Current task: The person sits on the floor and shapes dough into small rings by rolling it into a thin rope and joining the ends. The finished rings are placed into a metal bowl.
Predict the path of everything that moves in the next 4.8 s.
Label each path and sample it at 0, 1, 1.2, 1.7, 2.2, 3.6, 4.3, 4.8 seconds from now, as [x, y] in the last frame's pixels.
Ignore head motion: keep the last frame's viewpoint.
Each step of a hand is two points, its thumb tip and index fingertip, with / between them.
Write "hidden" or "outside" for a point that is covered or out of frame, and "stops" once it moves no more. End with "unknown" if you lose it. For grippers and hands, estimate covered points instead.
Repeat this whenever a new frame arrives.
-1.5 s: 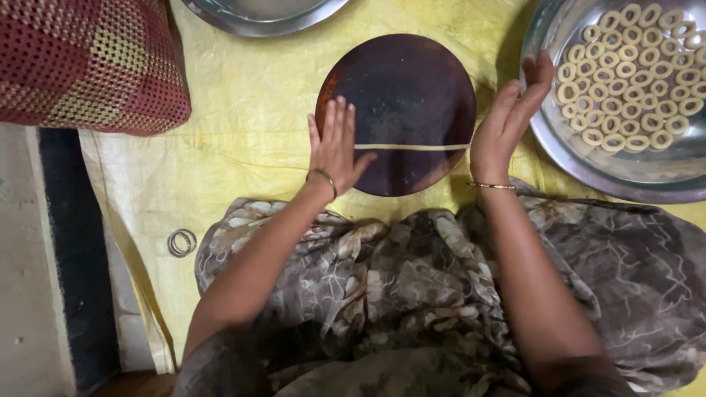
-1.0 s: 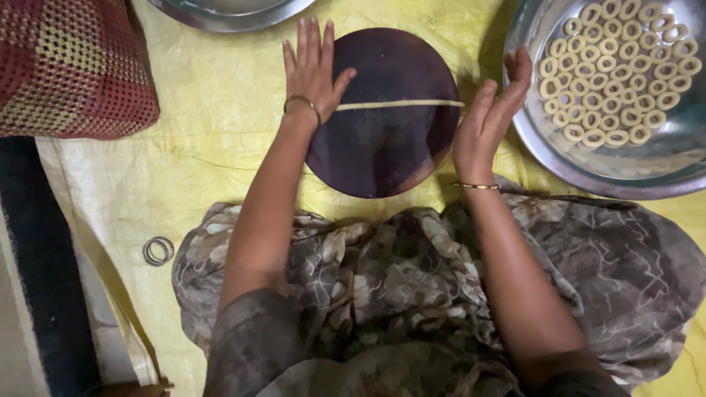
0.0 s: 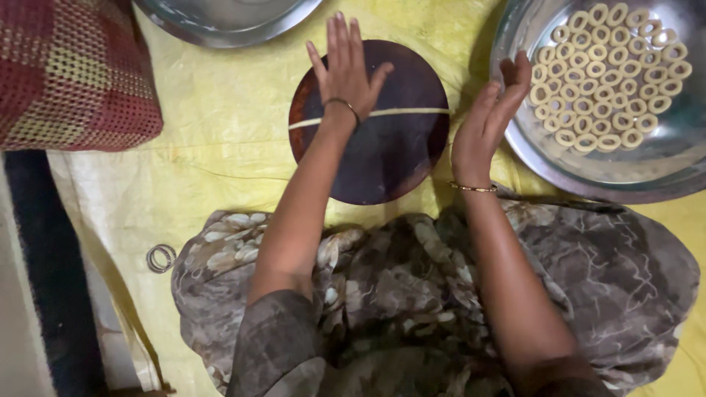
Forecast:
thin dough rope: [370, 114] [366, 111] [365, 107] [374, 159] [371, 98] [366, 104] [372, 152] [367, 102]
left hand: [390, 63]/[350, 21] [429, 70]/[392, 22] [459, 67]/[427, 16] [452, 203]/[434, 149] [460, 52]/[420, 7] [467, 48]/outside [426, 186]/[403, 135] [417, 50]/[381, 4]
right hand: [496, 83]/[524, 53] [568, 79]/[596, 58] [566, 80]/[595, 59] [567, 83]/[595, 55] [559, 82]/[583, 55] [551, 85]/[573, 58] [541, 84]/[565, 57] [528, 83]/[554, 56]

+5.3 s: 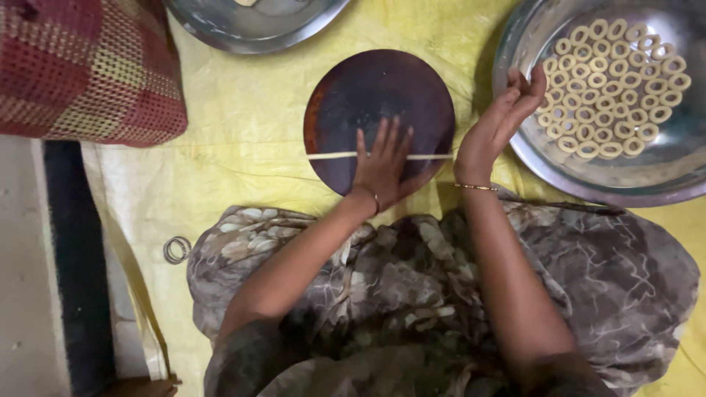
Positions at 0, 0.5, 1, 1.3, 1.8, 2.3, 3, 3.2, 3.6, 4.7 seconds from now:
thin dough rope: [379, 156] [382, 146] [381, 141] [380, 166] [379, 134] [379, 144] [382, 108] [382, 119] [374, 151] [371, 166]
left hand: [421, 181]/[407, 128] [391, 129]/[369, 81] [399, 127]/[380, 77] [388, 187]/[373, 130] [353, 95]/[331, 52] [348, 151]/[328, 105] [334, 65]/[310, 32] [351, 108]/[331, 63] [288, 126]/[253, 98] [312, 161]/[303, 144]
right hand: [513, 93]/[540, 67] [509, 95]/[535, 70] [503, 94]/[528, 69] [502, 92]/[526, 68] [485, 93]/[501, 67] [478, 90]/[491, 66] [477, 92]/[496, 64] [477, 93]/[496, 66] [465, 93]/[488, 68] [443, 168]/[452, 149]

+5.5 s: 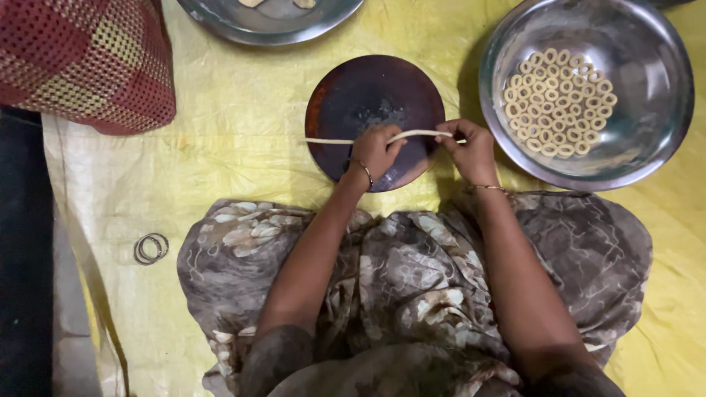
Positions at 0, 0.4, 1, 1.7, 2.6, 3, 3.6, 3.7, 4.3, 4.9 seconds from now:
thin dough rope: [386, 139] [383, 126] [374, 130] [374, 136] [388, 148] [391, 155] [392, 148] [386, 141] [385, 153] [385, 153]
small dough ring: hidden hidden hidden hidden hidden hidden [422, 124] [423, 123] [415, 126] [404, 127]
left hand: [404, 140]/[399, 139] [400, 123]/[400, 125] [401, 112]/[407, 117] [416, 118]/[412, 122] [401, 114]/[406, 123] [406, 123]/[406, 135] [399, 116]/[389, 106] [398, 119]/[386, 106] [415, 128]/[415, 114] [399, 132]/[401, 129]
right hand: [440, 139]/[441, 129] [445, 127]/[438, 116] [423, 122]/[425, 116] [419, 123]/[422, 123] [420, 119]/[415, 110] [414, 131]/[411, 124] [430, 115]/[422, 114] [429, 117]/[422, 112] [424, 122]/[424, 106] [412, 131]/[412, 112]

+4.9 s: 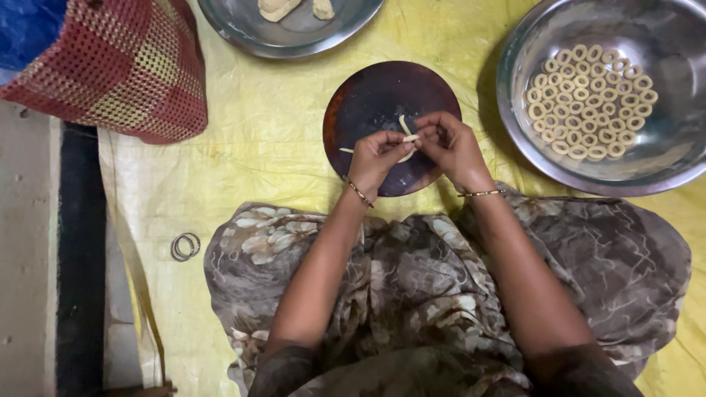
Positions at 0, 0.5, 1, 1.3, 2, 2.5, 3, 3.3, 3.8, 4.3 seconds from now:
small dough ring: [410, 139] [403, 151] [389, 156] [382, 151] [385, 154] [401, 158] [425, 148] [515, 76] [621, 85] [558, 69]
left hand: [407, 144]/[409, 140] [398, 155]/[403, 152] [380, 158]/[384, 157] [371, 156]/[376, 155] [380, 158]/[381, 156] [385, 161]/[399, 161] [390, 163]/[394, 163] [405, 180]/[403, 179] [403, 176]/[398, 161] [404, 175]/[397, 156]
right hand: [418, 143]/[417, 123] [411, 150]/[408, 136] [408, 150]/[411, 131] [411, 150]/[412, 136] [411, 154]/[406, 148] [401, 165]/[407, 153] [431, 148]/[429, 144] [520, 80]/[520, 76] [624, 87]/[629, 85] [565, 68]/[563, 58]

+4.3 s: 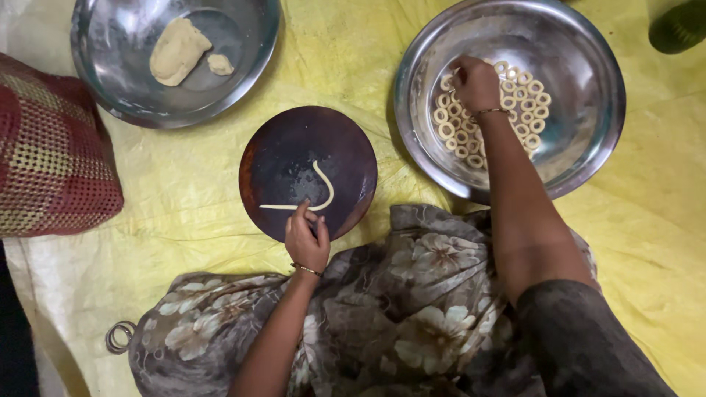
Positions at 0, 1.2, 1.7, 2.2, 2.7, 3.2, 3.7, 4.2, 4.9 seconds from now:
thin dough rope: [316, 207] [316, 207] [321, 214] [325, 216] [301, 195] [305, 178] [309, 177] [302, 173] [297, 181]
left hand: [320, 217]/[307, 200] [312, 215]/[311, 208] [276, 226]/[272, 207] [277, 230]/[276, 226] [255, 217]/[252, 209] [321, 194]/[311, 171] [309, 182]/[306, 177] [301, 179]/[307, 178] [298, 184]/[302, 179]
right hand: [456, 77]/[452, 69] [443, 54]/[439, 44] [321, 181]/[296, 172] [336, 183]/[331, 176] [346, 178]/[344, 174] [347, 178]/[342, 170] [340, 169]/[330, 157] [321, 166]/[320, 157] [302, 186]/[307, 180]

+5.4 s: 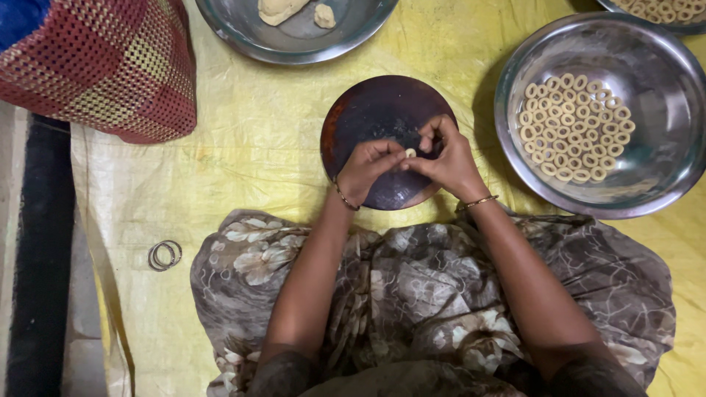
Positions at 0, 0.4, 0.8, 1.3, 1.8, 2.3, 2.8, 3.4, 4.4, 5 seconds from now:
thin dough rope: [399, 157] [393, 167] [392, 170] [390, 173] [382, 171] [399, 181] stops
small dough ring: hidden hidden hidden hidden [417, 152] [410, 150] [406, 149] [402, 154] [391, 151] [389, 151]
left hand: [400, 155]/[404, 159] [396, 150]/[402, 159] [399, 157]/[399, 161] [400, 158]/[401, 159] [390, 146]/[389, 145] [408, 154]/[405, 146] [399, 148]/[400, 145] [397, 152]/[398, 151] [387, 156]/[389, 151] [376, 153]/[388, 154]
right hand: [404, 163]/[423, 136] [420, 142]/[412, 137] [409, 161]/[402, 152] [410, 163]/[405, 155] [420, 147]/[417, 143] [416, 147]/[412, 141] [413, 152]/[410, 138] [417, 148]/[415, 135] [415, 147]/[415, 139] [404, 158]/[404, 151]

